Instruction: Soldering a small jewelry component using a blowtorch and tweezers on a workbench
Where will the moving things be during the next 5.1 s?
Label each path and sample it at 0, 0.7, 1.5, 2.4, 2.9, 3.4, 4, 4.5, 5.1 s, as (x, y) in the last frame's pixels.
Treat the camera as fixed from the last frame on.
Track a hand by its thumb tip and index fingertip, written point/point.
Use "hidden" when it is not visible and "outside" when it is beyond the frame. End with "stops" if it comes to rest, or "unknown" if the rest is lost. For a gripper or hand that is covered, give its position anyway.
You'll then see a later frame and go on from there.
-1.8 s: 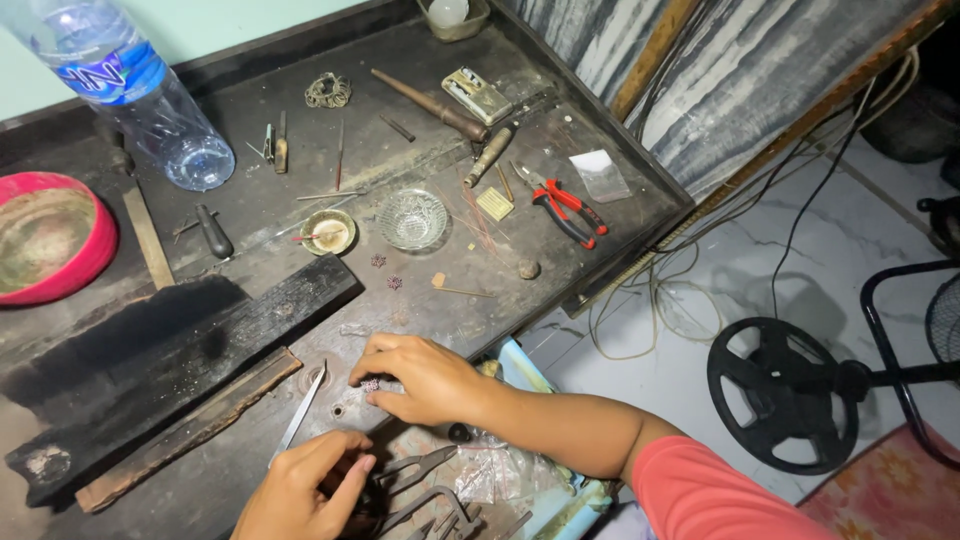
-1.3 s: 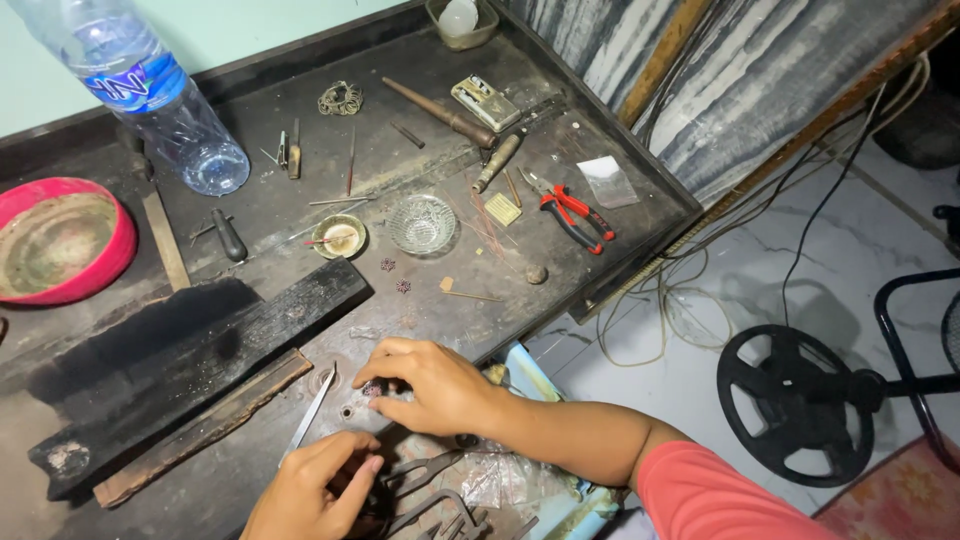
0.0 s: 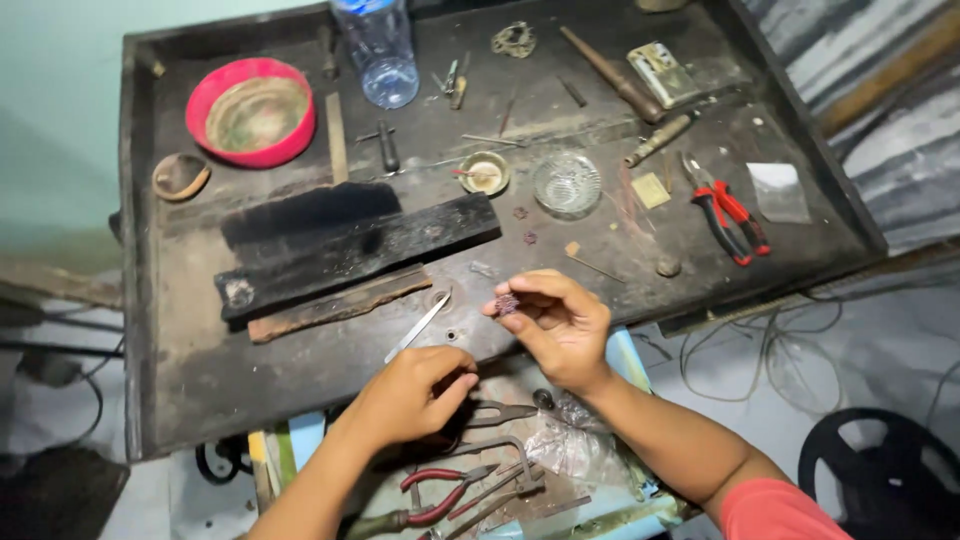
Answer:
small flower-shaped jewelry piece: (506, 303) (504, 308) (504, 309) (470, 296) (386, 248) (356, 259) stops
left hand: (470, 381)/(470, 378) (465, 376)/(467, 371) (463, 372)/(465, 371) (458, 372)/(464, 368) (454, 370)/(456, 369) stops
right hand: (507, 317)/(515, 288) (504, 322)/(515, 287) (518, 310)/(506, 286) (471, 296)/(466, 288) (384, 254)/(366, 231) (349, 261)/(335, 257) (357, 263)/(346, 254) stops

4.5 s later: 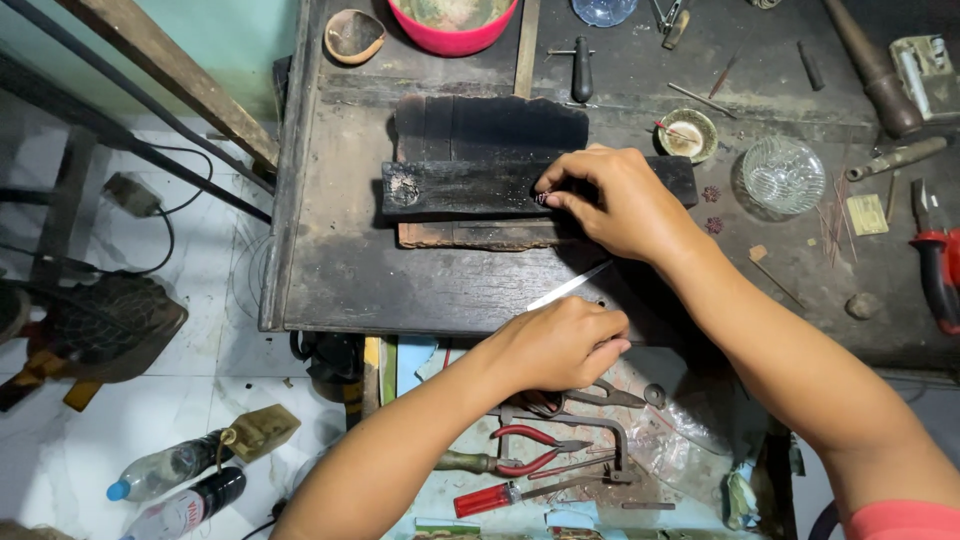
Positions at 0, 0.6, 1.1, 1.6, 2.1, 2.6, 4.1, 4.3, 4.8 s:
metal tweezers: (569, 285) (569, 285) (569, 285) (569, 285) (569, 285) (580, 283) (596, 283) (593, 265) (465, 272)
left hand: (619, 344)/(613, 346) (618, 344)/(613, 346) (619, 341)/(615, 346) (617, 342)/(612, 346) (623, 351)/(608, 350) (583, 299)/(568, 293) (590, 299)/(584, 299) (593, 292)/(589, 289) (483, 277)/(473, 276)
right hand: (547, 200)/(547, 190) (551, 194)/(547, 184) (546, 200)/(544, 190) (551, 196)/(545, 184) (766, 168)/(773, 152) outside/(948, 395) (883, 432)/(916, 444) (842, 279)/(921, 230) (768, 219)/(849, 119)

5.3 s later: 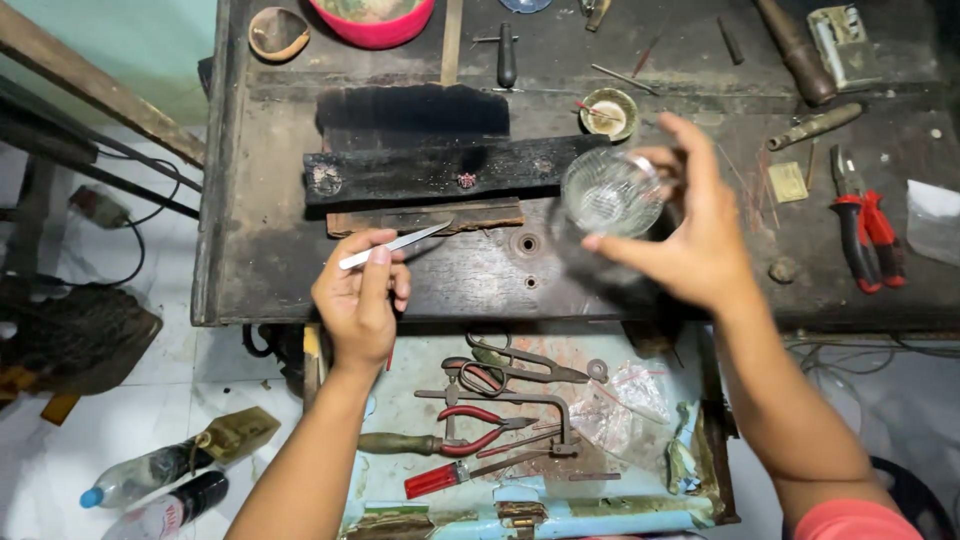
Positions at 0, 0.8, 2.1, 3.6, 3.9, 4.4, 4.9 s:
metal tweezers: (393, 245) (434, 215) (470, 263) (456, 259) stops
ribbed clear glass bowl: (614, 193) (519, 262) stops
left hand: (380, 250)/(390, 239) (442, 223)/(440, 212) (473, 256)/(478, 257) (471, 253)/(473, 251) (474, 254)/(478, 256) stops
right hand: (590, 248)/(658, 120) (509, 301)/(561, 202) (505, 293)/(548, 216) stops

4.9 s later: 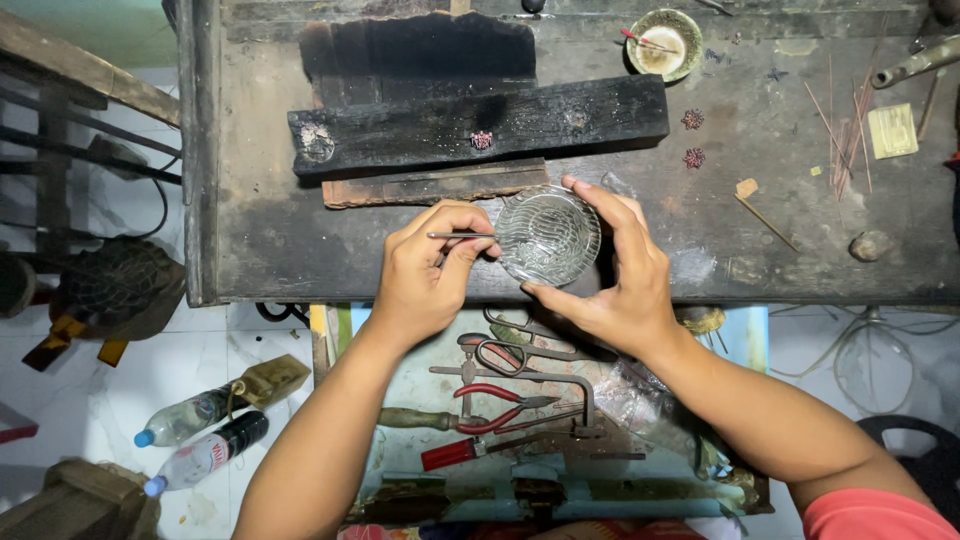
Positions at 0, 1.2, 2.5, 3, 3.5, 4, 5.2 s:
metal tweezers: (473, 235) (466, 235) (418, 164) (417, 163) (419, 162) (418, 162) (439, 190)
ribbed clear glass bowl: (547, 235) (551, 233) (603, 215) stops
left hand: (487, 232)/(493, 241) (476, 227)/(478, 234) (417, 145)/(426, 146) (420, 143)/(429, 145) (419, 144)/(431, 146) (419, 144)/(429, 144) (456, 181)/(457, 175)
right hand: (528, 280)/(580, 191) (531, 281)/(584, 187) (570, 256)/(628, 149) (569, 258)/(627, 150) (569, 258)/(625, 148) (570, 258)/(626, 149) (567, 258)/(642, 148)

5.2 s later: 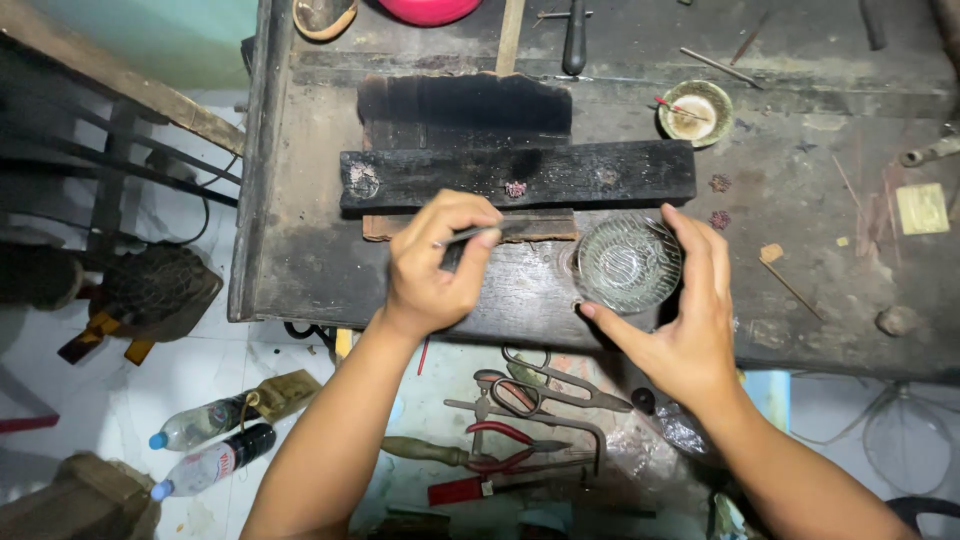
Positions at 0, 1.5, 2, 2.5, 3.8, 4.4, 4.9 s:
metal tweezers: (471, 233) (493, 291) stops
ribbed clear glass bowl: (627, 264) (833, 218) stops
long-necked metal blowtorch: hidden hidden hidden hidden (215, 453) (543, 364) (608, 383)
red lighter: (458, 489) (458, 489) (458, 489) (458, 489) (458, 489) (469, 390) (486, 368)
light blue tool drawer: (555, 447) (555, 447) (557, 417) (558, 395) stops
right hand: (589, 307)/(668, 210) (813, 256)/(944, 185) (639, 389)/(650, 361) (493, 433)/(502, 428) (390, 529)/(401, 503) (536, 482)/(514, 456) (571, 495)/(618, 414)

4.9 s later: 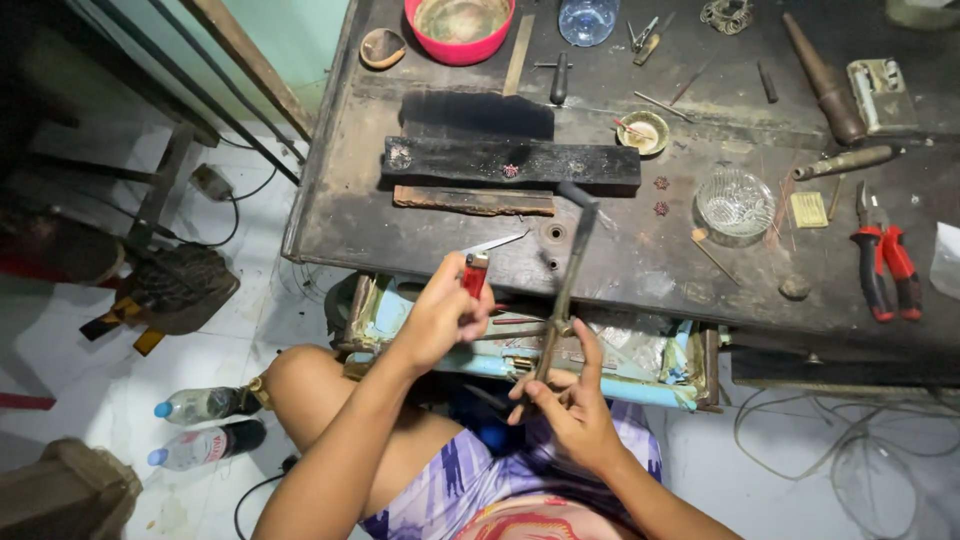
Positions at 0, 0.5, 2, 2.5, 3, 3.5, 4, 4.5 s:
metal tweezers: (494, 243) (494, 243) (494, 243) (494, 243) (494, 243) (489, 244) (565, 273) (616, 173)
long-necked metal blowtorch: (564, 300) (536, 298) (468, 263) stops
red lighter: (474, 276) (519, 236) (426, 302) stops
left hand: (476, 298)/(477, 289) (514, 207)/(528, 248) (461, 315)/(453, 286) stops
right hand: (532, 387)/(571, 326) (511, 385)/(552, 319) (912, 480)/(915, 479) unknown

